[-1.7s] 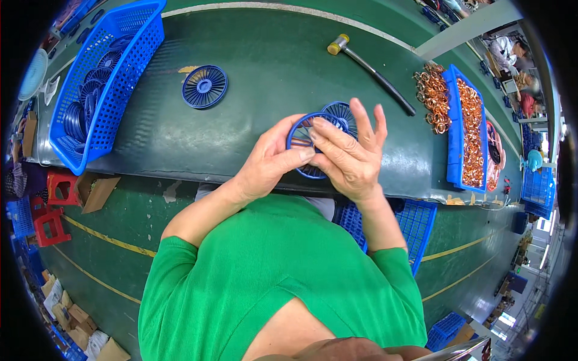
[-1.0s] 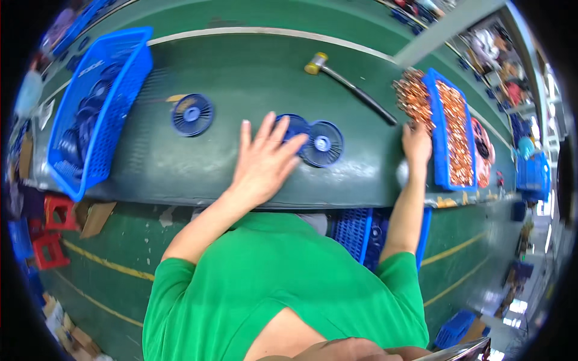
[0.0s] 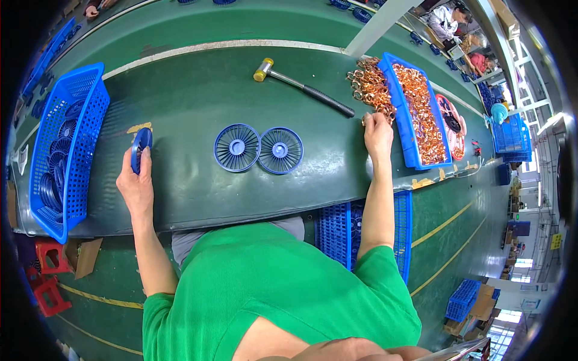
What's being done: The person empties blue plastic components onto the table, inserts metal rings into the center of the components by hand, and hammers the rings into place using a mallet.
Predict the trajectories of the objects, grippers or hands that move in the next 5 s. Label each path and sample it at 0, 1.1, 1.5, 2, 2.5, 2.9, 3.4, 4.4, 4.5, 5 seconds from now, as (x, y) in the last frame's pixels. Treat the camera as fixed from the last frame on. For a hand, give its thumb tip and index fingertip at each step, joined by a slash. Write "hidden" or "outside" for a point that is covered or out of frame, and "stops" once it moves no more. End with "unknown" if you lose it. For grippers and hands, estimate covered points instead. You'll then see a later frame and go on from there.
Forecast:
blue round plastic grille: (141, 150) (236, 153) (233, 156) (244, 180) (247, 169) (245, 166) (242, 166) (182, 144) (188, 139) (192, 142)
copper metal ring: (365, 120) (246, 153) (245, 155) (249, 174) (263, 167) (253, 168) (249, 168) (186, 149) hidden hidden
copper metal ring: hidden hidden hidden hidden hidden hidden hidden (381, 118) (377, 119) (353, 123)
left hand: (145, 150)/(138, 149) (228, 151)/(226, 136) (231, 164)/(225, 141) (240, 170)/(243, 153) (235, 160)/(239, 148) (234, 162)/(236, 145) (234, 162)/(235, 141) (184, 155)/(177, 133) (189, 154)/(192, 131) (72, 155)/(58, 153)
right hand: (367, 114)/(370, 121) (248, 164)/(250, 160) (243, 162)/(246, 147) (253, 191)/(245, 171) (258, 183)/(268, 176) (253, 181)/(258, 176) (254, 179)/(252, 164) (372, 119)/(381, 117) (375, 122)/(381, 125) (360, 120)/(364, 125)

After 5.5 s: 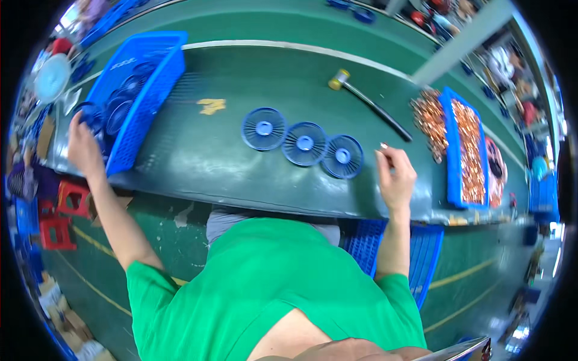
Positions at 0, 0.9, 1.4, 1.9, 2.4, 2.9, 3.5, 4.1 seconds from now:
blue round plastic grille: (88, 118) (285, 155) (282, 156) (284, 168) (288, 184) (236, 125) (231, 125) (231, 125)
blue round plastic grille: hidden hidden hidden hidden hidden hidden (124, 120) (97, 104)
copper metal ring: (383, 147) (287, 161) (283, 160) (291, 171) (292, 186) hidden hidden hidden
left hand: (81, 124)/(80, 110) (268, 155)/(269, 134) (273, 160)/(270, 137) (273, 171)/(277, 139) (290, 183)/(289, 158) (247, 138)/(239, 118) (134, 129)/(120, 108) (92, 116)/(87, 108)
right hand: (379, 153)/(383, 151) (285, 173)/(291, 168) (284, 169)/(288, 166) (284, 183)/(295, 162) (297, 204)/(300, 177) (439, 154)/(439, 162) (432, 158)/(436, 161) (384, 160)/(390, 157)

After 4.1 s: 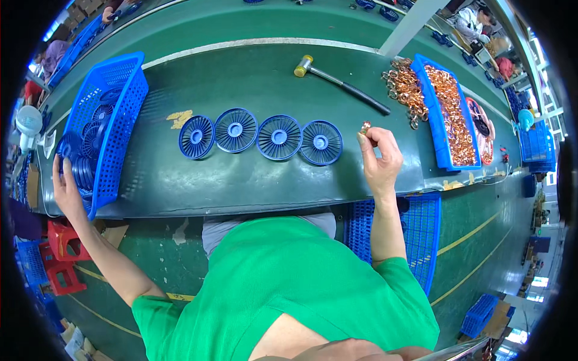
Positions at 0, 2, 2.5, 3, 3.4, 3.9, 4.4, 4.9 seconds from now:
blue round plastic grille: (68, 150) (259, 171) (189, 148) (172, 142) stops
blue round plastic grille: hidden hidden hidden hidden (79, 176) (67, 170) (89, 139) (296, 147)
copper metal ring: (365, 129) (259, 168) (194, 150) hidden hidden hidden hidden hidden
copper metal ring: hidden hidden hidden hidden hidden (401, 123) (377, 133) (305, 156)
left hand: (65, 163)/(60, 157) (251, 165)/(251, 145) (189, 151)/(175, 136) (164, 148)/(149, 133) (96, 175)/(86, 178) (61, 178)/(56, 183) (87, 152)/(82, 142) (294, 169)/(297, 152)
right hand: (360, 137)/(365, 133) (260, 182)/(260, 159) (364, 115)/(374, 101) (416, 122)/(421, 122) (411, 122)/(411, 115) (398, 127)/(401, 127) (370, 141)/(374, 138) (301, 166)/(309, 161)

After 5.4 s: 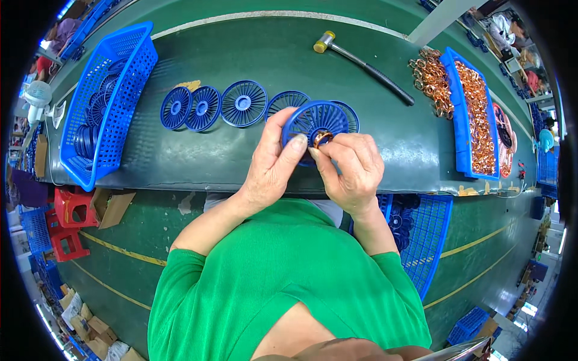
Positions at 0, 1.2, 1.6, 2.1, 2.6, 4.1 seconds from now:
blue round plastic grille: (348, 117) (348, 117) (348, 117) (348, 117) (339, 125) (361, 127)
blue round plastic grille: (316, 132) (389, 170) (383, 143) (385, 143) (407, 146) (407, 146)
yellow-headed mallet: (365, 66) (360, 64) (407, 113) (429, 176) (416, 165) (320, 162)
left hand: (302, 140)/(297, 109) (370, 178)/(389, 164) (378, 166)/(392, 146) (377, 167)/(387, 107) (328, 146)/(347, 85) (253, 132)/(256, 63)
right hand: (316, 148)/(326, 148) (373, 81)/(377, 69) (417, 142)/(411, 135) (427, 219)/(431, 197) (419, 200)/(423, 180) (341, 190)/(335, 164)

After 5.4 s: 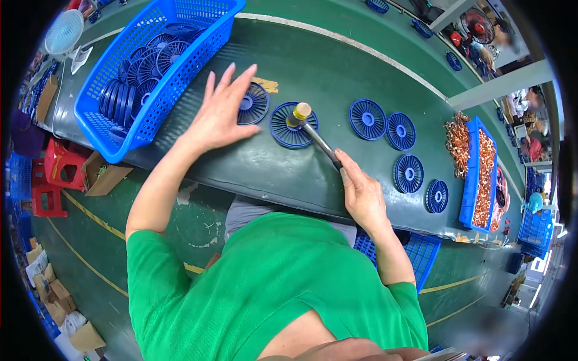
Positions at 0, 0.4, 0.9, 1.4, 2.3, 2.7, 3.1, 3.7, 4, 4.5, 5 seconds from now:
blue round plastic grille: (294, 125) (294, 125) (294, 125) (299, 142) hidden hidden hidden hidden hidden hidden hidden
blue round plastic grille: (248, 103) (246, 112) (252, 109) (301, 114) hidden hidden hidden hidden hidden hidden hidden
yellow-headed mallet: (321, 143) (272, 130) (272, 126) (406, 178) (410, 68) (415, 120) (415, 120) (414, 118) (426, 128) stops
large blue perforated basket: (154, 72) (154, 72) (154, 72) (154, 72) (154, 72) (154, 72) (154, 72) (165, 59) (239, 34) (308, 10) (258, 9)
pile of blue plastic grilles: (144, 77) (144, 77) (144, 77) (144, 77) (144, 77) (144, 77) (144, 77) (158, 75) (218, 44) (276, 38) (229, 86)
left hand: (255, 127)/(253, 66) (258, 139)/(242, 70) (257, 133)/(241, 71) (285, 175)/(307, 150) (361, 74)/(372, 64) (347, 41)/(343, 29) (306, 111)/(309, 79) (99, 107)/(97, 102) (141, 38)/(139, 29) (159, 26)/(182, 21) (152, 36)/(165, 33)
right hand: (342, 173)/(338, 150) (301, 160)/(293, 135) (298, 152)/(292, 130) (402, 199)/(414, 203) (406, 87)/(414, 92) (436, 131)/(445, 136) (440, 139)/(440, 141) (411, 122)/(417, 115) (340, 68)/(334, 57) (372, 93)/(381, 79) (346, 63)/(355, 51)

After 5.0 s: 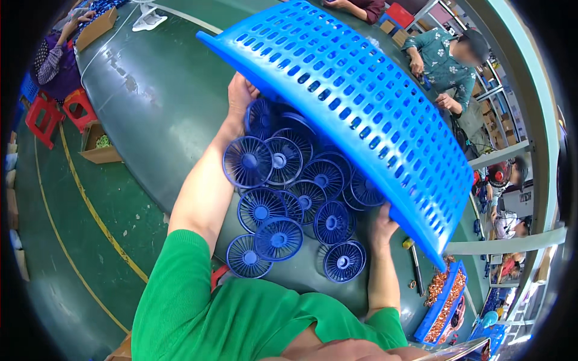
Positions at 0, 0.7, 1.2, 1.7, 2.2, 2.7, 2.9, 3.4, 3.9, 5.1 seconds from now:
blue round plastic grille: hidden (340, 256) (340, 256) (340, 256) (340, 256) (337, 248) (335, 245) (391, 304) (388, 301) (379, 310)
large blue perforated basket: (352, 117) (423, 141) (445, 326) (346, 360) (364, 360) (364, 360) (364, 360) (364, 360) (364, 360) hidden
copper metal ring: hidden hidden hidden (415, 274) (415, 274) (405, 293) (405, 289) (389, 305) (376, 291) hidden
copper metal ring: (412, 284) (412, 284) (412, 284) (412, 284) (412, 284) (412, 284) (412, 284) (412, 284) (412, 284) (407, 305)
left hand: (238, 64)/(251, 71) (265, 77)/(252, 58) (262, 71)/(270, 56) (251, 181)/(266, 151) (319, 278)/(333, 265) (331, 269)/(348, 237) (329, 258)/(343, 234) (392, 295)/(389, 289) (379, 305)/(383, 291) (345, 258)/(363, 231)
right hand: (388, 200)/(399, 192) (425, 209)/(443, 206) (404, 350)/(411, 346) (341, 357)/(340, 352) (416, 299)/(423, 294) (415, 295)/(413, 297) (406, 296)/(408, 298) (390, 319)/(399, 322) (384, 306)/(389, 307) (399, 306)/(402, 301)

